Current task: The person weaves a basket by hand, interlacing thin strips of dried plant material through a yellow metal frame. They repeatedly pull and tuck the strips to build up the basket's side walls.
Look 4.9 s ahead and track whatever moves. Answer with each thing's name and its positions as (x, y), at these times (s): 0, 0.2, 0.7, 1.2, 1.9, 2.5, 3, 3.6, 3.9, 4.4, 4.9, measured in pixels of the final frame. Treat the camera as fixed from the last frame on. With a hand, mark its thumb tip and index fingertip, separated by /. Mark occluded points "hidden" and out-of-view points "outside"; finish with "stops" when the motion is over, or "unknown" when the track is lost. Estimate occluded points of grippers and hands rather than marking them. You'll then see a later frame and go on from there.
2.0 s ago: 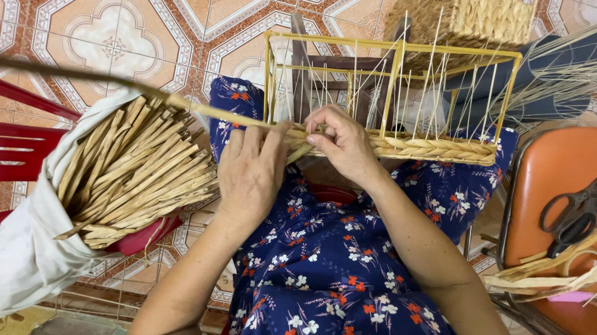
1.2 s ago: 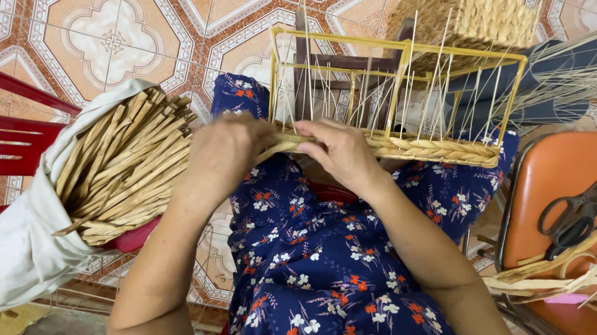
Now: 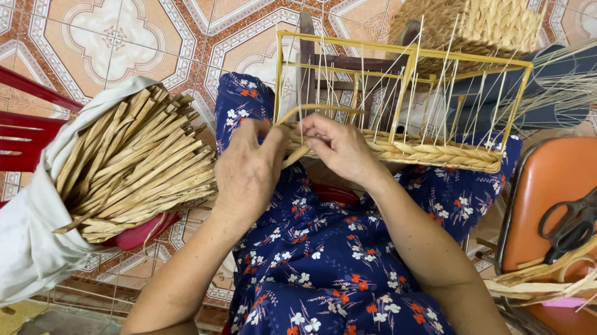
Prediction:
long dried plant strip: (294, 156) (294, 151) (296, 156) (281, 164) (275, 143) (288, 64) (276, 155) (275, 143) (259, 136) (260, 167) (242, 192)
short dried plant strip: (312, 108) (312, 109) (312, 117) (246, 130) (234, 93) (291, 148) (245, 125) (267, 141) (259, 116) (276, 135) (211, 126)
left hand: (281, 144)/(283, 132) (287, 151)/(284, 143) (306, 132)/(298, 106) (253, 153)/(262, 164) (264, 138)/(252, 130) (291, 105)/(293, 121) (258, 150)/(243, 147) (270, 150)/(263, 139) (249, 133)/(235, 128) (274, 117)/(285, 114) (236, 137)/(234, 135)
right hand: (310, 142)/(304, 133) (304, 139)/(300, 132) (313, 142)/(311, 136) (308, 125)/(311, 125) (288, 147)/(288, 131) (305, 123)/(304, 120) (294, 132)/(290, 129) (280, 147)/(277, 130) (281, 130)/(284, 128) (286, 124)/(289, 123) (291, 115)/(286, 107)

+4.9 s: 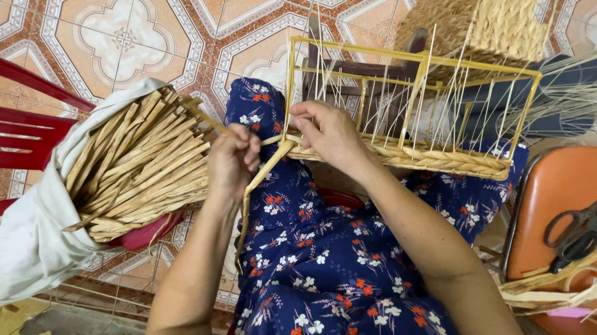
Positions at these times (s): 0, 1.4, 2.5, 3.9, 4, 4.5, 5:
yellow metal basket frame with partly woven walls: (408, 110) (402, 110) (381, 102) (380, 110) (383, 108) (385, 105) (388, 123)
long dried plant strip: (248, 194) (210, 81) (227, 145) (316, 238) (318, 234) (322, 233) (311, 239)
short dried plant strip: (219, 128) hidden hidden (298, 131) (304, 134) (321, 130) (312, 140)
left hand: (243, 140)/(241, 137) (268, 130)/(265, 113) (263, 144)/(259, 130) (285, 130)/(286, 127) (284, 139)/(289, 133) (262, 125)/(266, 124) (259, 136)/(263, 137)
right hand: (298, 119)/(294, 111) (263, 139)/(257, 127) (278, 143)/(265, 129) (313, 140)/(313, 118) (320, 140)/(327, 127) (500, 126)/(513, 110) (487, 172)/(491, 157)

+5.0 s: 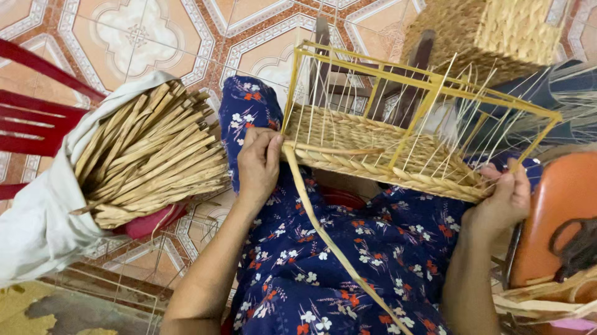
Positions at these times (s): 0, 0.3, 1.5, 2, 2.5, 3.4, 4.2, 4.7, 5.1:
yellow metal basket frame with partly woven walls: (410, 126) (404, 117) (410, 116) (412, 112) (412, 112) (411, 110) (415, 111) stops
long dried plant strip: (331, 244) (331, 244) (331, 244) (342, 180) (315, 176) (315, 198) (332, 192) (348, 144) (350, 144)
short dried plant strip: (336, 150) (336, 150) (336, 150) (344, 130) (308, 134) hidden hidden hidden hidden
long tapered dried plant strip: hidden hidden (394, 205) (515, 244) (425, 185) (430, 216) (448, 217) (370, 208) (365, 203)
left hand: (278, 136)/(282, 137) (239, 135)/(240, 128) (336, 177)/(336, 167) (297, 130)/(295, 120) (290, 138)/(286, 136) (295, 128)/(292, 118) (301, 131)/(304, 129) (313, 134)/(313, 129) (298, 121)/(299, 116)
right hand: (506, 178)/(511, 162) (503, 165)/(515, 143) (475, 189)/(474, 179) (517, 187)/(516, 176) (317, 137)/(321, 131) (316, 184)/(293, 174) (321, 135)/(316, 121) (360, 163)/(364, 138) (369, 160)/(377, 145)

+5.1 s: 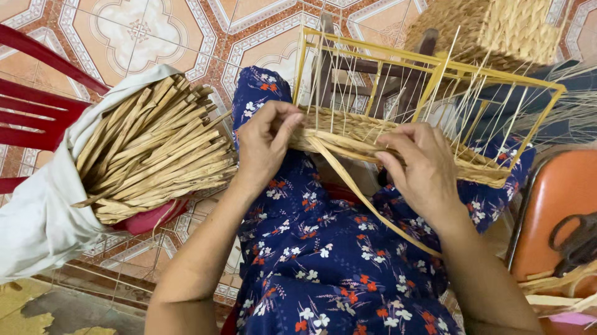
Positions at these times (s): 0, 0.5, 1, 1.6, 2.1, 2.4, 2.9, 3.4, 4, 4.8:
long dried plant strip: (354, 145) (348, 149) (342, 149) (377, 200) (398, 175) (442, 207) (429, 213) (446, 200) (391, 181) (380, 213)
short dried plant strip: hidden hidden (343, 130) (343, 141) (348, 121) (357, 136) hidden hidden hidden hidden
long tapered dried plant strip: (368, 205) (477, 203) (439, 201) (414, 224) (355, 191) (358, 203) (358, 203) (358, 199) (420, 160) (450, 126)
left hand: (302, 121)/(303, 116) (326, 145)/(328, 135) (323, 139)/(321, 130) (322, 143)/(324, 134) (325, 136)/(327, 128) (338, 137)/(341, 129) (339, 135)/(339, 136) (327, 135)/(322, 121) (345, 147)/(344, 141) (348, 136)/(346, 134)
right hand: (373, 161)/(381, 146) (360, 161)/(360, 145) (340, 134)/(339, 122) (345, 140)/(344, 126) (370, 148)/(358, 144) (383, 168)/(376, 146) (348, 163)/(356, 145) (352, 178)/(365, 162) (421, 172)/(421, 161) (384, 165)/(377, 156)

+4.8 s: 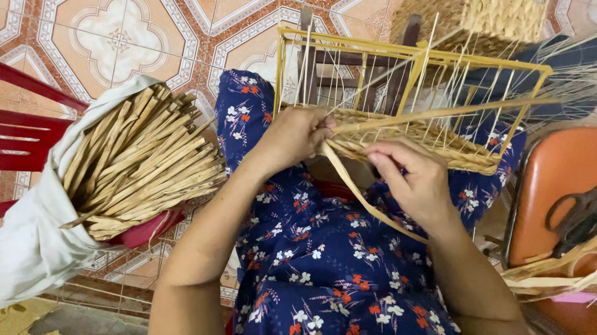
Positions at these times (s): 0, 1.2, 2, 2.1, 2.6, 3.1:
long dried plant strip: (368, 207) (372, 146) (374, 194) (370, 187) (378, 202) (455, 174)
long tapered dried plant strip: (434, 113) (362, 199) (423, 158) (426, 169) (447, 176) (385, 207)
left hand: (331, 131)/(330, 129) (332, 136)/(331, 119) (340, 141)/(335, 129) (337, 142)/(336, 129) (347, 136)/(352, 123) (341, 127)/(341, 120)
right hand: (368, 158)/(361, 149) (367, 187)/(377, 163) (356, 144)/(351, 124) (357, 132)/(355, 119) (363, 165)/(368, 146) (364, 144)/(375, 142)

